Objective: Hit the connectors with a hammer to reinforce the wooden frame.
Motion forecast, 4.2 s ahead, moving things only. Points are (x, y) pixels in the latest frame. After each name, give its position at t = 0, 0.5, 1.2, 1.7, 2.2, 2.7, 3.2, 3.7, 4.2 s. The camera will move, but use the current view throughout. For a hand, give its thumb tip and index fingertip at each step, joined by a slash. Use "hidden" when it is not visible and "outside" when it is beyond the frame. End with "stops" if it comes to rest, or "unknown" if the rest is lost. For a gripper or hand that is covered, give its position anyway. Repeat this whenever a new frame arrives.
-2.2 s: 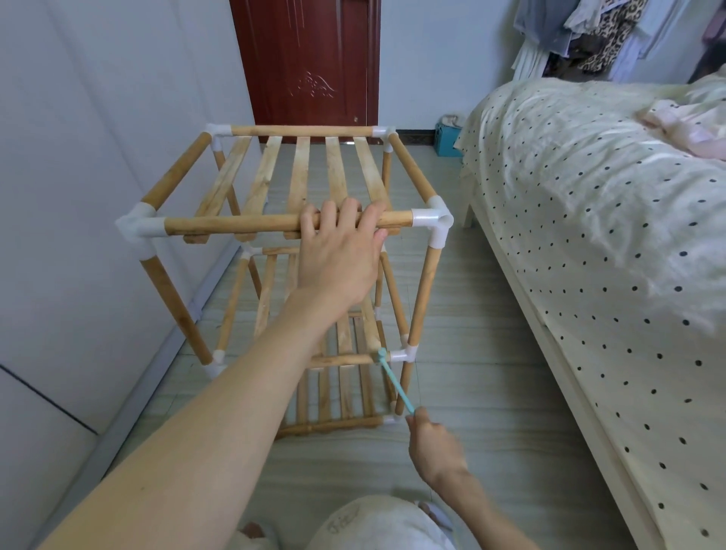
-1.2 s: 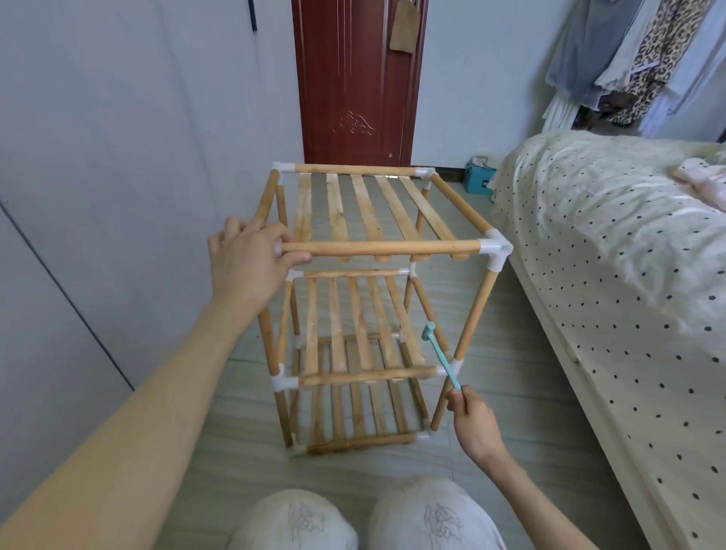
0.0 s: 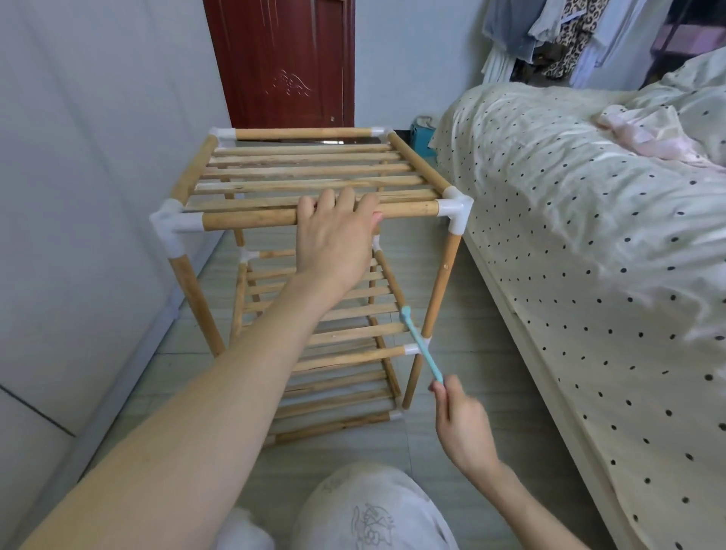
three-tier wooden slatted rack: (320, 289) (321, 290) (326, 290) (328, 292) (327, 286) (318, 242) (317, 260) (319, 269) (317, 268)
small teal hammer: (422, 345) (400, 380) (494, 378) (513, 391) (447, 354) (430, 314) (443, 358) (454, 390) (435, 379)
left hand: (374, 208)/(369, 199) (376, 206)/(367, 199) (379, 207)/(370, 198) (377, 208)/(368, 199) (368, 202)/(362, 190) (339, 193)/(341, 159) (333, 319)/(329, 297) stops
right hand: (436, 379)/(437, 396) (409, 405)/(409, 417) (461, 387)/(464, 391) (458, 389)/(466, 399) (440, 374)/(438, 388) (424, 336)/(409, 345) (443, 379)/(432, 379) (423, 398)/(416, 402) (409, 392)/(404, 389)

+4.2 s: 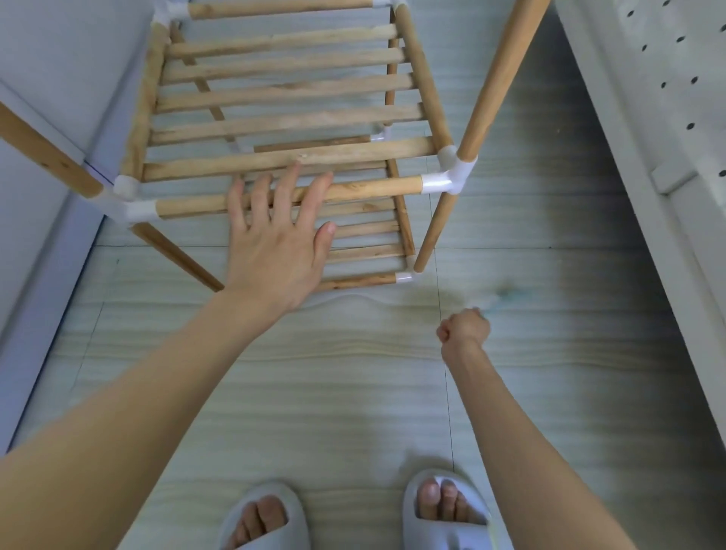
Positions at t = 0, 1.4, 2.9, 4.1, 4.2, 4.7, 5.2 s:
three-tier wooden slatted rack: (289, 100) (301, 119) (351, 106) (354, 81) (357, 81) (317, 82) (324, 87)
small teal hammer: (499, 301) (452, 317) (462, 324) (432, 314) (430, 315) (483, 311) (532, 325)
left hand: (325, 221)/(317, 175) (277, 266)/(274, 219) (374, 195)/(378, 168) (286, 204)/(291, 172) (305, 204)/(294, 182) (411, 195)/(396, 190) (398, 194)/(391, 187)
right hand: (454, 314)/(449, 313) (442, 348)/(426, 343) (448, 352)/(433, 357) (434, 342)/(418, 351) (433, 345)/(417, 354) (485, 339)/(465, 348) (472, 334)/(466, 336)

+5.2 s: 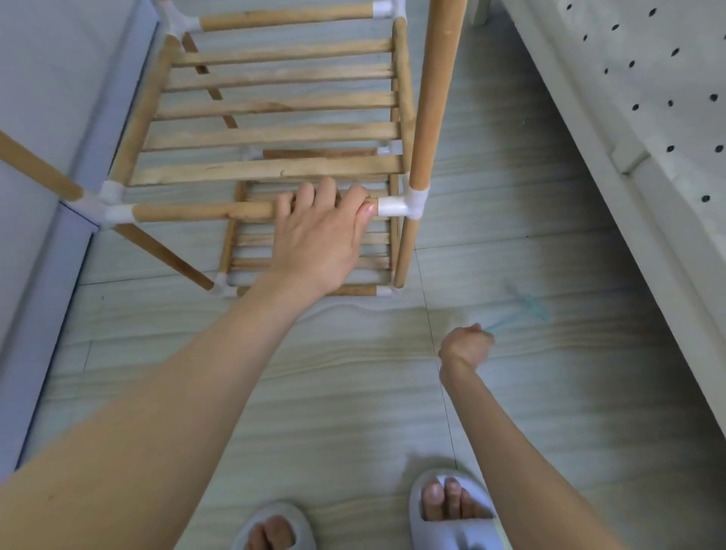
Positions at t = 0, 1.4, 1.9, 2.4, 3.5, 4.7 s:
three-tier wooden slatted rack: (278, 108) (253, 133) (256, 134) (257, 134) (253, 138) (244, 120)
small teal hammer: (517, 314) (460, 275) (439, 261) (421, 249) (398, 321) (370, 349)
left hand: (363, 202)/(358, 196) (315, 203)/(318, 160) (334, 198)/(336, 163) (337, 195)/(336, 166) (271, 265)/(273, 230) (319, 229)/(332, 193)
right hand: (460, 329)/(455, 333) (463, 300)/(444, 302) unknown

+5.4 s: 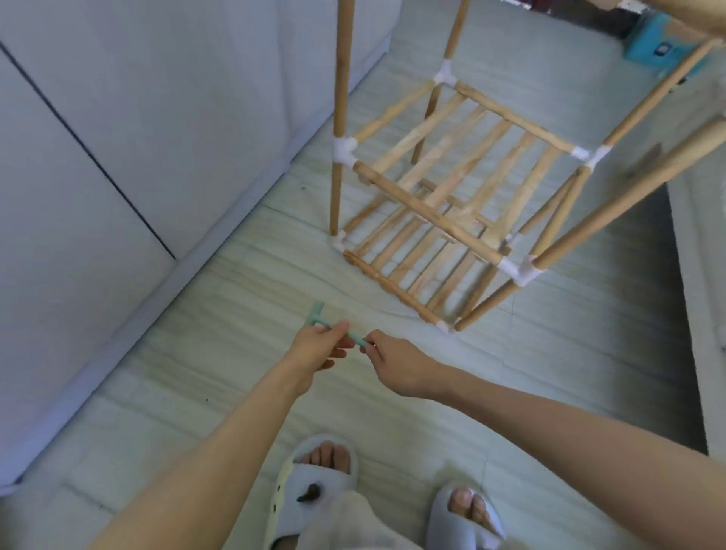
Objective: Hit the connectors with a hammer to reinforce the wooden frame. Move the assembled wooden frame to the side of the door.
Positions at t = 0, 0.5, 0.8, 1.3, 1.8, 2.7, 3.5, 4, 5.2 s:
three-tier wooden slatted rack: (465, 170) (465, 170) (465, 170) (465, 170) (465, 170) (506, 172) outside outside outside
small teal hammer: (332, 328) (177, 355) (180, 349) hidden hidden hidden hidden hidden hidden
left hand: (347, 320)/(352, 335) (169, 373)/(172, 381) (172, 378)/(170, 351) (293, 236)/(308, 221) outside outside outside outside outside
right hand: (364, 341)/(362, 343) (290, 345)/(294, 350) (309, 335)/(309, 344) (425, 201)/(415, 224) outside outside outside outside outside

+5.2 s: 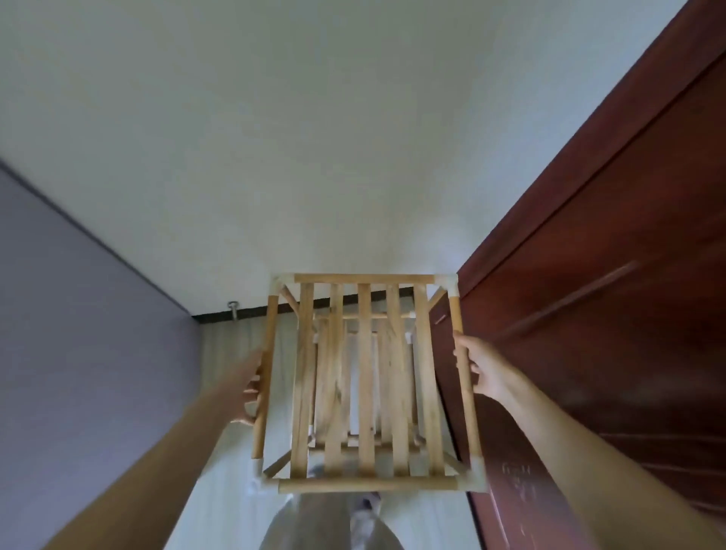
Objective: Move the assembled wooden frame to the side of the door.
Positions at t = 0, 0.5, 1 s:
three-tier wooden slatted rack: (363, 383) (358, 347) (357, 329)
left hand: (276, 355)/(279, 375) (290, 303)/(294, 321) (304, 287)/(307, 302)
right hand: (452, 333)/(450, 345) (419, 289)/(420, 292) (407, 269)/(412, 273)

